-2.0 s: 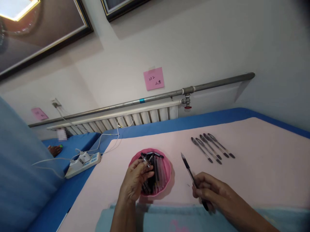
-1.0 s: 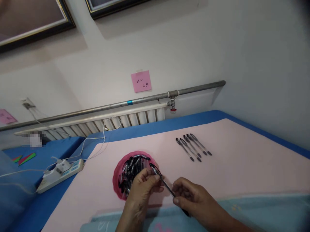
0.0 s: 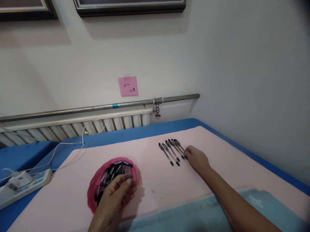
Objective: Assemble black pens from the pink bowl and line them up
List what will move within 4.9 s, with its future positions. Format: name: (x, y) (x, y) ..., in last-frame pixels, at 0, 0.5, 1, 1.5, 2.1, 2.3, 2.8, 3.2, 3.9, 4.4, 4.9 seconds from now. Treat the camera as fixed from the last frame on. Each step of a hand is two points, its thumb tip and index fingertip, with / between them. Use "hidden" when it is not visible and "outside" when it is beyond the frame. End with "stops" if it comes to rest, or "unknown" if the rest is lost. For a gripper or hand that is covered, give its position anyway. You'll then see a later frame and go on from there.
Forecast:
black ink refill: hidden hidden hidden hidden hidden hidden (151, 181) (154, 185) (173, 163) (175, 165) (174, 166)
clear pen barrel: hidden hidden hidden hidden hidden hidden hidden hidden (138, 176) (146, 191) (146, 195)
left hand: (132, 177)/(131, 176) (97, 171)/(96, 171) (106, 181)/(109, 180) (117, 181)/(118, 184) (115, 188)/(116, 190) (118, 181)/(120, 184) (147, 190)/(149, 191) (125, 179)/(124, 179) (137, 180)/(140, 180) (150, 187)/(154, 188) (152, 189)/(156, 191)
right hand: (184, 151)/(184, 148) (165, 172)/(163, 174) (152, 196)/(153, 206) (152, 197)/(153, 206) (153, 197)/(153, 206) (151, 192)/(152, 200) (149, 185)/(151, 193) (154, 180)/(155, 189) (170, 164)/(173, 163) (176, 163)/(179, 161) (175, 163)/(178, 161)

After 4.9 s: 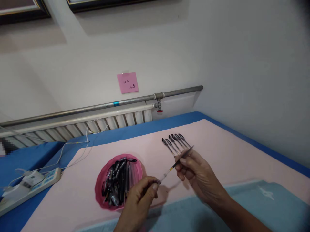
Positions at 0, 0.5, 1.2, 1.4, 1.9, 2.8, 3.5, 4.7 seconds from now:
black ink refill: (178, 161) (174, 167) (152, 172) hidden hidden hidden hidden hidden
clear pen barrel: (151, 189) (156, 193) (156, 188) (156, 188) (158, 185) stops
left hand: (157, 184)/(161, 186) (162, 186)/(164, 188) (156, 179)/(155, 179) (140, 173)/(141, 170) (108, 175)/(109, 178) (108, 184)/(114, 181) (121, 178)/(124, 172) (121, 180)/(124, 179)
right hand: (180, 158)/(183, 155) (174, 165)/(174, 167) (155, 194)/(157, 197) (155, 192)/(157, 196) (157, 189)/(161, 193) stops

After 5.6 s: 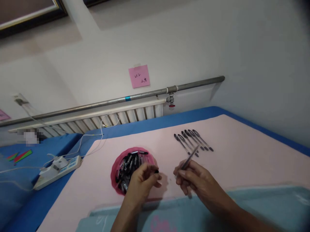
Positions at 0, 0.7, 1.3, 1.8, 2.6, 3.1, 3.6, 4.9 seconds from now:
clear pen barrel: (186, 162) (188, 164) (187, 166) (187, 166) (185, 166) (183, 162) (183, 162) (170, 185)
small black pen end plug: (156, 171) (172, 181) (171, 177) (171, 177) (173, 180) (181, 181) (181, 181) hidden
left hand: (158, 173)/(157, 171) (175, 181)/(172, 179) (174, 177)/(168, 172) (168, 171)/(169, 171) (173, 177)/(175, 189) (176, 185)/(179, 188) (129, 173)/(133, 172) (136, 160)/(138, 163)
right hand: (178, 170)/(179, 172) (178, 170)/(178, 172) (176, 169)/(178, 173) (177, 169)/(178, 173) (177, 170)/(177, 174) (177, 167)/(178, 172) (177, 165)/(178, 172) (170, 189)/(167, 189)

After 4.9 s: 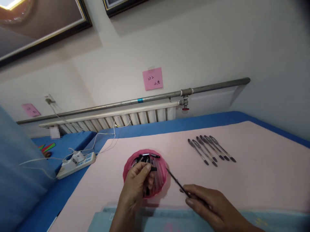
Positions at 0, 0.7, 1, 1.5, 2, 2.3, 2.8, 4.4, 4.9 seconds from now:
black rubber pen grip: (153, 169) (156, 174) (157, 179) (163, 174) (169, 175) (171, 175) (174, 172) hidden hidden
left hand: (151, 163)/(152, 166) (155, 168)/(155, 172) (157, 170)/(155, 178) (163, 168)/(164, 171) (173, 173)/(172, 181) (176, 174)/(173, 184) (142, 159)/(142, 159) (153, 182)/(153, 176) (150, 174)/(153, 169)
right hand: (187, 198)/(183, 198) (187, 202)/(182, 205) (187, 204)/(181, 204) (183, 200)/(180, 205) (186, 199)/(183, 208) (185, 198)/(185, 208) (187, 193)/(188, 205) unknown

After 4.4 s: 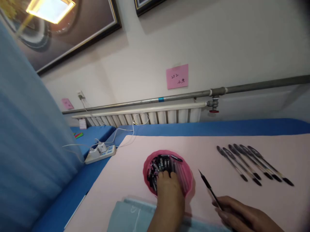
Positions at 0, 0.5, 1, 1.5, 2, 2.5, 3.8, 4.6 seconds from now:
clear pen barrel: hidden hidden (219, 203) (223, 206) (222, 205) (220, 211) (219, 210) (218, 209)
black rubber pen grip: hidden hidden (205, 180) (207, 183) (205, 181) (198, 191) (199, 188) (199, 187)
small silver pen tip cone: hidden hidden hidden hidden (173, 171) (189, 180) (192, 179) (193, 179)
left hand: (175, 186)/(174, 180) (171, 178)/(174, 173) (152, 169)/(154, 170) (154, 170)/(157, 171) (172, 167)/(171, 168) (188, 177)/(185, 174) (194, 176)/(189, 175) (193, 174)/(192, 177)

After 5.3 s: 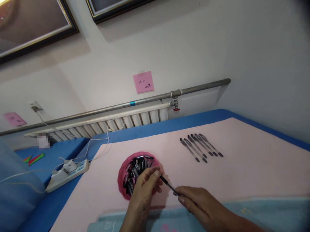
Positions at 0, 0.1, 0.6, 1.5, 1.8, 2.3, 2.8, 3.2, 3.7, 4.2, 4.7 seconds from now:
black rubber pen grip: (164, 180) (164, 181) (163, 182) (165, 176) (168, 173) (168, 172) (167, 173) stops
small silver pen tip cone: (159, 175) (159, 174) (159, 173) (159, 170) (163, 166) (164, 166) (163, 167) stops
left hand: (160, 171)/(160, 173) (160, 170)/(159, 177) (160, 173)/(157, 178) (139, 164)/(141, 166) (130, 167)/(129, 172) (130, 171)/(132, 171) (142, 172)/(141, 176) (143, 172)/(141, 175) (140, 169)/(142, 175) (140, 173)/(141, 175) (143, 180)/(142, 181)
right hand: (177, 196)/(179, 206) (178, 196)/(178, 206) (177, 198)/(182, 211) (180, 196)/(176, 201) (178, 193)/(180, 198) (177, 192)/(181, 198) (177, 193)/(181, 199) (177, 194)/(181, 199) stops

